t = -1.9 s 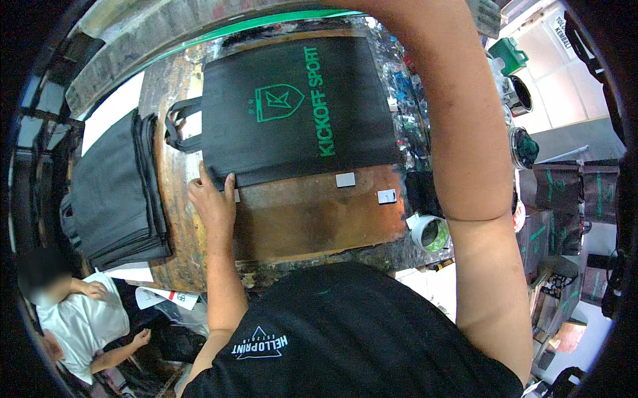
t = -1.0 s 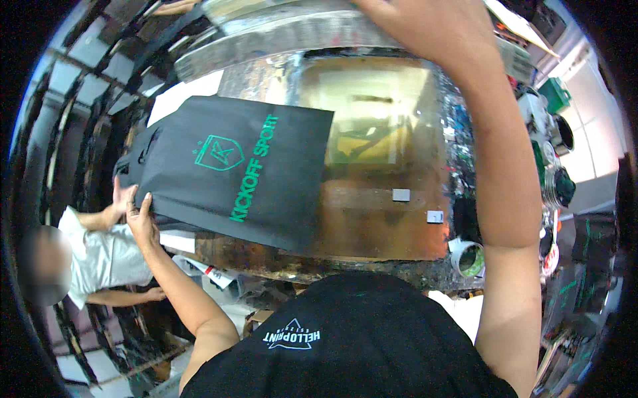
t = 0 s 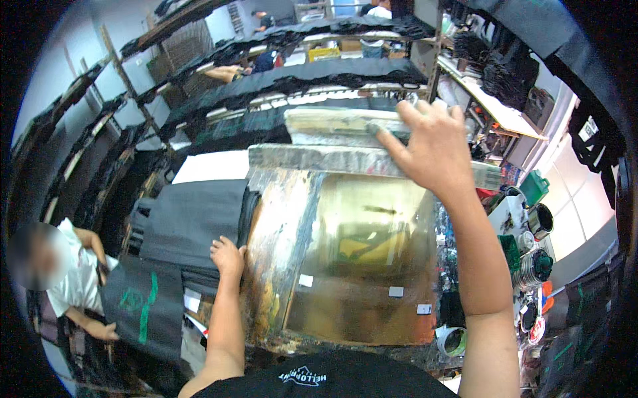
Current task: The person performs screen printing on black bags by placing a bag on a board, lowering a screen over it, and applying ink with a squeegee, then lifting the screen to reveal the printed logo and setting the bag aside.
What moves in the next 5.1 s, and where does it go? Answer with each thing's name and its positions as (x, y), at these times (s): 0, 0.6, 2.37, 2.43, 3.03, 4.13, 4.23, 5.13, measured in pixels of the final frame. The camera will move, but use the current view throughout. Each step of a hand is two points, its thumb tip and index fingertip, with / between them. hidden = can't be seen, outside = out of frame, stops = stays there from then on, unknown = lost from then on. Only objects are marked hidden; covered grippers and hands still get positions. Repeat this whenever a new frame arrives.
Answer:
wooden screen printing frame with green ink: (364, 162) (367, 166) (373, 204) (372, 199) (367, 220) (371, 235) (371, 232) (374, 226)
wooden squeegee: (359, 127) (364, 130) (361, 199) (361, 206) (360, 241) (359, 165) (359, 164) (371, 176)
black tote bag: (191, 221) (250, 223) (281, 214) stops
left hand: (243, 249)/(220, 236) (325, 239)/(323, 236) (299, 219)/(272, 192) (297, 232)/(283, 207) (316, 293)/(286, 261) (312, 305)/(284, 275) (310, 306)/(282, 273) (356, 182)/(337, 174)
right hand: (382, 133)/(407, 117) (381, 136)/(406, 126) (384, 195)/(398, 163) (385, 214)/(394, 179) (389, 259)/(388, 231) (378, 174)/(375, 154) (376, 174)/(373, 152) (395, 185)/(396, 178)

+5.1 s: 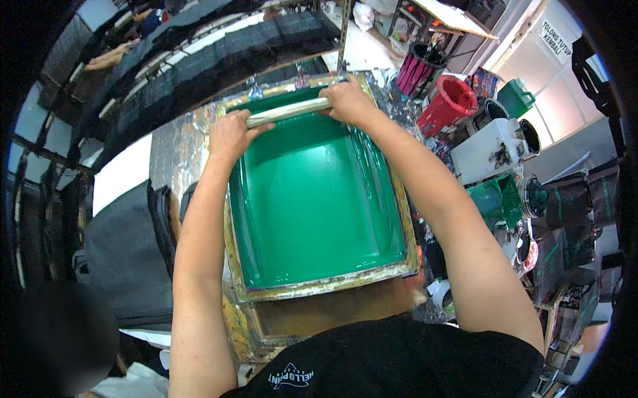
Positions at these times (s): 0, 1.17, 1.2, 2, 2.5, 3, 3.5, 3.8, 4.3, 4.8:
wooden screen printing frame with green ink: (317, 189) (317, 189) (317, 189) (312, 203) (272, 137) (269, 114) (273, 94) (266, 94) (264, 81) (263, 98)
wooden squeegee: (289, 111) (320, 261) (320, 261) (312, 282) (202, 154) (182, 129) (194, 97) (200, 100) (223, 38) (215, 53)
black tote bag: (187, 199) (187, 199) (187, 199) (187, 199) (187, 199) (313, 177) (224, 225) (177, 278) (144, 347) (144, 347)
left hand: (271, 127)/(245, 124) (285, 282)/(268, 262) (287, 282)/(269, 258) (242, 289)/(212, 276) (215, 237)/(176, 223) (251, 244)/(219, 223) (122, 267)/(100, 248) (107, 315)/(90, 303) (197, 277)/(187, 271) (181, 246)/(159, 247)
right hand: (326, 113)/(324, 103) (368, 259)/(362, 245) (367, 260)/(361, 244) (367, 278)/(356, 262) (293, 101)/(363, 66) (271, 17)/(380, 25) (263, 34)/(353, 22) (243, 36)/(368, 29) (336, 22)/outside (303, 39)/outside

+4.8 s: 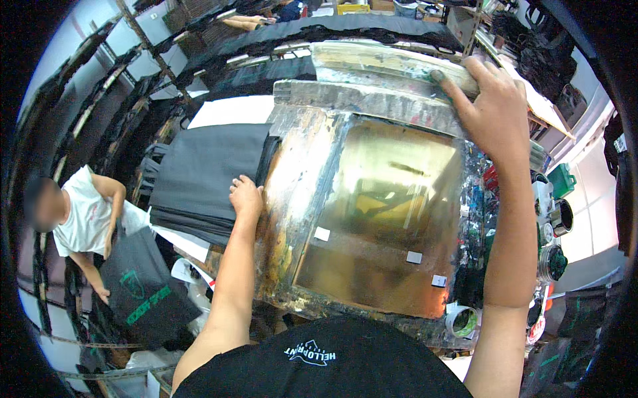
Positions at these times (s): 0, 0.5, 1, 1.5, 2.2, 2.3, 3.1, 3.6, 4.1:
wooden screen printing frame with green ink: (399, 104) (400, 110) (411, 102) (410, 104) (392, 166) (394, 162) (387, 188) stops
wooden squeegee: (404, 66) (406, 69) (394, 71) (379, 68) (390, 155) (384, 184) (387, 187) (393, 185) (400, 157)
black tote bag: (207, 174) (255, 169) (391, 186) (390, 191) (299, 160) stops
left hand: (261, 188)/(241, 178) (322, 174)/(316, 173) (393, 232)/(392, 205) (392, 242)/(392, 214) (315, 177)/(303, 155) (322, 213)/(306, 185) (326, 250)/(299, 213) stops
right hand: (443, 79)/(467, 67) (439, 79)/(463, 67) (425, 59)/(455, 77) (430, 63)/(456, 74) (425, 173)/(450, 144) (420, 210)/(437, 179) (429, 217)/(432, 188) (438, 215)/(441, 189) (432, 194)/(445, 174)

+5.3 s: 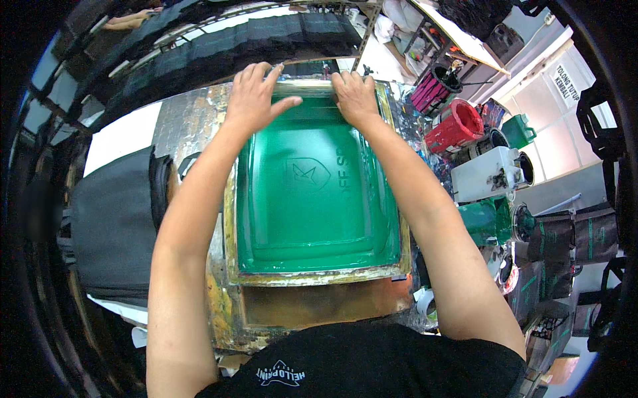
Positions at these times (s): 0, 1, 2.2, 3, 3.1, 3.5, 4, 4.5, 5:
wooden screen printing frame with green ink: (317, 182) (317, 182) (314, 192) (313, 138) (314, 134) (326, 111) (335, 100) (296, 85) (303, 76)
wooden squeegee: (304, 92) (308, 195) (316, 272) (199, 128) (194, 124) (244, 62) (310, 38) (292, 16) (311, 8)
black tote bag: (187, 166) (187, 166) (187, 166) (187, 166) (187, 166) (314, 177) (274, 179) (142, 242) (105, 333)
left hand: (298, 97)/(275, 71) (298, 204)/(265, 194) (251, 280)/(219, 257) (225, 219)/(183, 195) (236, 236)/(200, 217) (239, 237)/(205, 207) (164, 199)/(153, 176) (75, 278)/(70, 272) (189, 250)/(182, 244)
right hand: (340, 89)/(336, 81) (351, 191)/(347, 183) (352, 283)/(339, 267) (310, 77)/(393, 78) (342, 70)/(409, 72) (324, 18)/(408, 32) (337, 12)/(399, 32) (360, 26)/outside (378, 27)/outside

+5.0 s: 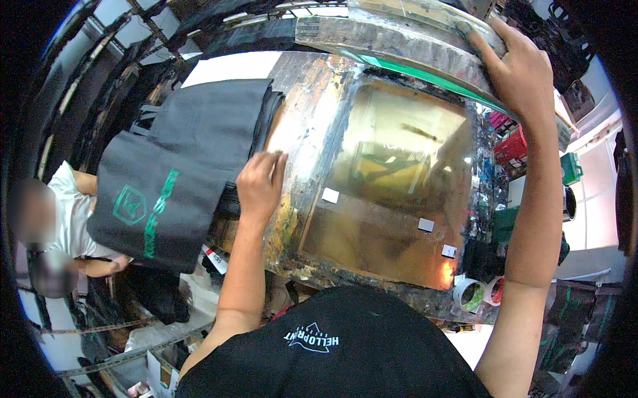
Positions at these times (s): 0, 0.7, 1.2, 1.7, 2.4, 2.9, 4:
wooden screen printing frame with green ink: (424, 55) (443, 65) (456, 72) (453, 73) (444, 75) (404, 145) (400, 158)
wooden squeegee: (439, 15) (429, 18) (427, 16) (411, 18) (413, 28) (391, 163) (398, 116)
black tote bag: (214, 124) (206, 134) (381, 146) (398, 152) (304, 116) stops
left hand: (283, 160)/(277, 154) (253, 130)/(244, 132) (411, 184)/(409, 167) (414, 205)/(421, 179) (401, 157)/(386, 140) (335, 203)/(314, 170) (322, 226)/(293, 190)
right hand: (473, 35)/(488, 21) (455, 16)/(485, 44) (461, 18)/(480, 28) (457, 10)/(482, 30) (459, 28)/(481, 40) (433, 187)/(432, 158) (432, 131)/(427, 112)

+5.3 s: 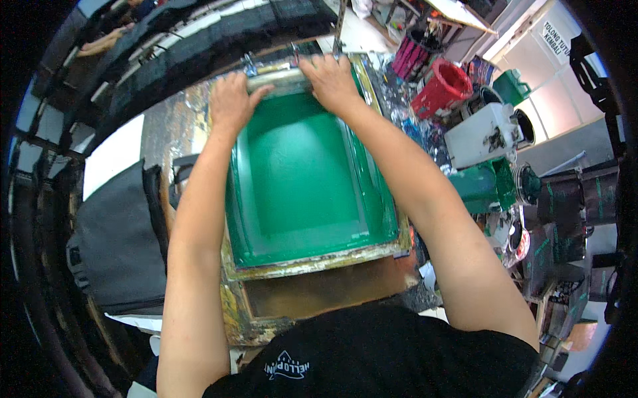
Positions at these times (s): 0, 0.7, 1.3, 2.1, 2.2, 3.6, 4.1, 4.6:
wooden screen printing frame with green ink: (309, 169) (309, 169) (309, 169) (291, 133) (285, 120) (258, 59) (275, 43) (265, 49)
wooden squeegee: (279, 84) (296, 191) (309, 247) (248, 138) (233, 128) hidden outside outside
black tote bag: (182, 174) (182, 174) (182, 174) (182, 174) (182, 174) (190, 239) (161, 274) (161, 274)
left hand: (272, 88)/(243, 84) (287, 202)/(253, 201) (289, 273)/(246, 246) (153, 219)/(117, 199) (155, 216)/(112, 200) (100, 287)/(91, 275) (138, 269)/(131, 267) (274, 218)/(267, 212)
right hand: (314, 80)/(301, 62) (341, 183)/(332, 175) (352, 244)/(334, 230) (290, 138)/(347, 86) (289, 116)/(346, 68) outside outside (340, 2)/outside

